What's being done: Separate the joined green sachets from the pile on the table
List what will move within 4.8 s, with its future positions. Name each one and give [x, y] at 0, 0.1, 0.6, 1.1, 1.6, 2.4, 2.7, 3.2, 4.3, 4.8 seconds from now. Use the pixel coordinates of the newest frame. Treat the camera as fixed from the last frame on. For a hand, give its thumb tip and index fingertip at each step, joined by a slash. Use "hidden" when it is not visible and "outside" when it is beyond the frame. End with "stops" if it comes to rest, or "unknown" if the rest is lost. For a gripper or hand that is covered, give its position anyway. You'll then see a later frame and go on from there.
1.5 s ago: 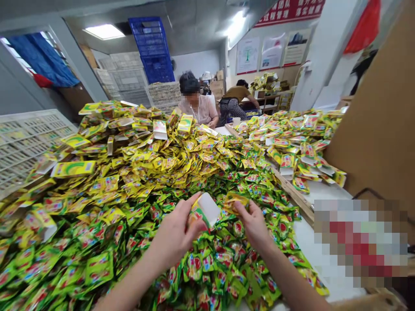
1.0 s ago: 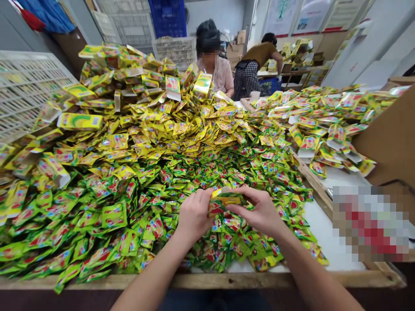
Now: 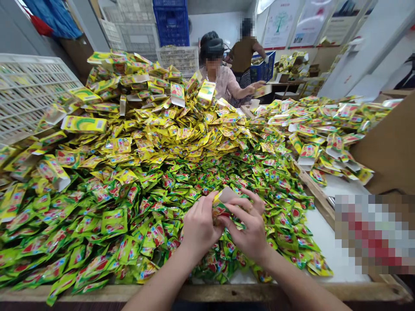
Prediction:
small yellow-green carton: [222, 204] [222, 206] [220, 202] [362, 68] hidden hidden hidden hidden hidden hidden
bunch of yellow and green sachets: hidden hidden hidden hidden hidden hidden [252, 159] [241, 186] [221, 201] [227, 194]
left hand: [215, 214]/[217, 193] [216, 214]/[219, 195] [215, 204]/[212, 196] [210, 201]/[203, 184] [216, 205]/[210, 190] [205, 183]/[207, 178] [183, 131]/[185, 122] [187, 141]/[185, 139] [120, 123]/[109, 114] [109, 123]/[80, 123]
right hand: [223, 213]/[220, 210] [219, 217]/[216, 218] [229, 204]/[238, 180] [327, 93]/[318, 103] [261, 149]/[263, 145] [249, 158]/[249, 155] [245, 164]/[246, 158] [237, 185]/[239, 182] [220, 200]/[227, 199] [227, 191]/[230, 193]

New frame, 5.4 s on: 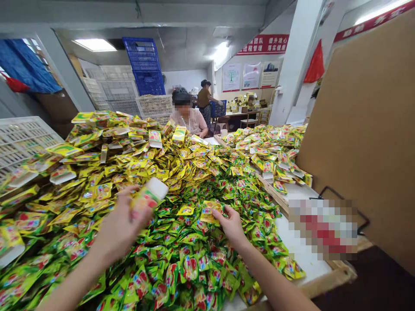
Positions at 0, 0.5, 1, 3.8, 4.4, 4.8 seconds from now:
small yellow-green carton: [148, 198] [194, 233] [199, 243] hidden hidden hidden
bunch of yellow and green sachets: [211, 212] [209, 222] [205, 223] hidden hidden hidden
bunch of yellow and green sachets: hidden hidden hidden hidden [203, 210] [206, 219]
left hand: [141, 207]/[133, 189] [195, 243]/[190, 226] [200, 252]/[196, 232] [182, 234]/[184, 229] [165, 217]/[165, 211] [161, 221]/[161, 219]
right hand: [212, 208]/[214, 208] [209, 226]/[207, 220] [206, 225]/[210, 221] unknown

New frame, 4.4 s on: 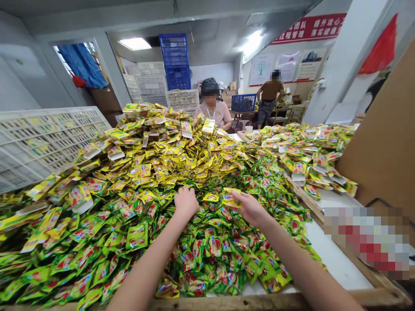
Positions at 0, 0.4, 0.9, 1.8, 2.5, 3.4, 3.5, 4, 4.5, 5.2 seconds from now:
small yellow-green carton: hidden hidden hidden hidden hidden [180, 128] [202, 167] [216, 206] [222, 224] [219, 221]
bunch of yellow and green sachets: [231, 198] [233, 207] [228, 212] [224, 214] [222, 217] [232, 203] [231, 207] [229, 247] [238, 208] [223, 208]
left hand: [194, 200]/[193, 195] [191, 202]/[191, 201] [190, 208]/[194, 204] [219, 222]/[214, 219] [178, 158]/[173, 148] [180, 130]/[179, 129] [199, 152]/[197, 153] [232, 215]/[219, 204] [226, 227]/[217, 214] [224, 225]/[215, 213]
right hand: [229, 192]/[228, 193] [229, 201]/[230, 203] [226, 207]/[226, 212] [225, 210]/[220, 214] [217, 218]/[216, 219] [226, 208]/[223, 203] [224, 214]/[221, 206] [233, 248]/[224, 244] [232, 213]/[227, 206] [219, 212]/[222, 207]

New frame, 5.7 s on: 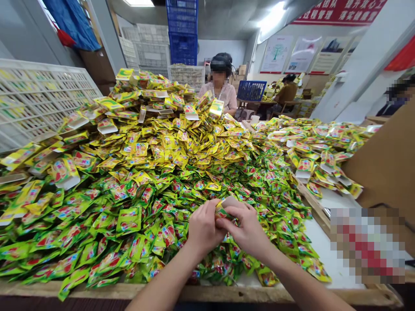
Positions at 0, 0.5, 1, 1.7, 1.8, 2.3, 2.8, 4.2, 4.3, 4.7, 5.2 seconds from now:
small yellow-green carton: [224, 209] [222, 205] [292, 163] hidden hidden hidden hidden hidden hidden hidden hidden
small yellow-green carton: [191, 112] [191, 112] [191, 112] [191, 112] [191, 112] [191, 112] [191, 112] [212, 194] [213, 197] [219, 208] [222, 207]
bunch of yellow and green sachets: [213, 186] [213, 186] [213, 186] [213, 186] [214, 186] [223, 189] [239, 198] [227, 221] [236, 211] [236, 198] [246, 203]
left hand: [223, 217]/[221, 202] [225, 210]/[215, 202] [224, 208]/[216, 193] [217, 201]/[218, 197] [213, 195]/[215, 188] [221, 188]/[219, 189] [236, 190]/[228, 194] [214, 186]/[216, 189] unknown
right hand: [219, 218]/[220, 223] [227, 203]/[222, 206] [297, 165]/[293, 168] [244, 182]/[244, 179] [246, 181]/[246, 179] [243, 190]/[242, 191] [241, 199]/[237, 196] [233, 219]/[227, 207] [240, 210]/[234, 200] [239, 201]/[234, 196] [243, 203]/[241, 196]

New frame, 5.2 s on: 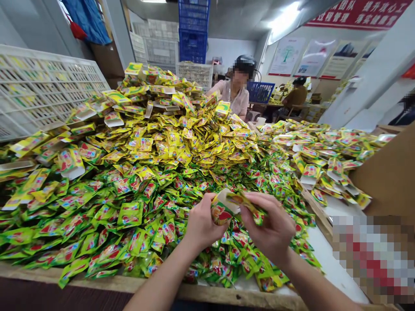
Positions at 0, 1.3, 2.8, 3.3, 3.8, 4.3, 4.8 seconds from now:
small yellow-green carton: [224, 207] [222, 211] [224, 204] [228, 210] [366, 103] hidden hidden
bunch of yellow and green sachets: hidden hidden hidden hidden hidden [259, 174] [261, 192]
left hand: [227, 217]/[218, 200] [220, 216]/[221, 203] [214, 203]/[213, 198] [225, 207]/[219, 202] [223, 203]/[213, 188] [223, 199]/[223, 195] [215, 168]/[219, 167]
right hand: [247, 206]/[246, 198] [228, 208]/[222, 203] [228, 205]/[225, 205] [234, 213]/[242, 196] [329, 133]/[322, 139] [258, 165]/[258, 164] [254, 189]/[253, 189]

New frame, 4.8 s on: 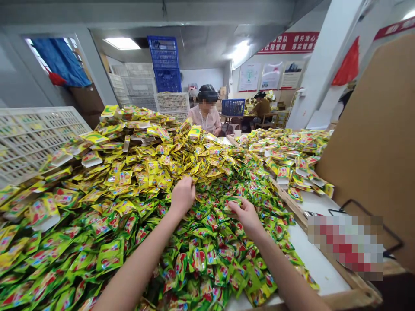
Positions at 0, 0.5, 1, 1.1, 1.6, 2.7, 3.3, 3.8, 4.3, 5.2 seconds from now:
small yellow-green carton: [195, 131] [195, 131] [196, 131] [195, 133] [218, 195] [213, 234] [212, 233] [210, 225] [266, 151] hidden
bunch of yellow and green sachets: [234, 203] [233, 209] [228, 213] [228, 214] [251, 203] [224, 219] hidden hidden hidden hidden
left hand: [193, 188]/[197, 186] [231, 227]/[234, 222] [201, 138]/[195, 133] [197, 141]/[191, 133] [214, 202]/[214, 189] [212, 241]/[209, 220] [213, 243]/[209, 222] [206, 226]/[204, 220] [194, 219]/[183, 204] [197, 192]/[193, 187]
right hand: [226, 201]/[228, 201] [231, 208]/[230, 214] [229, 207]/[225, 211] [228, 207]/[225, 211] [249, 201]/[248, 200] [223, 222]/[221, 213] [211, 239]/[210, 243] [215, 225]/[214, 219] [270, 153]/[265, 160] [230, 189]/[235, 193]

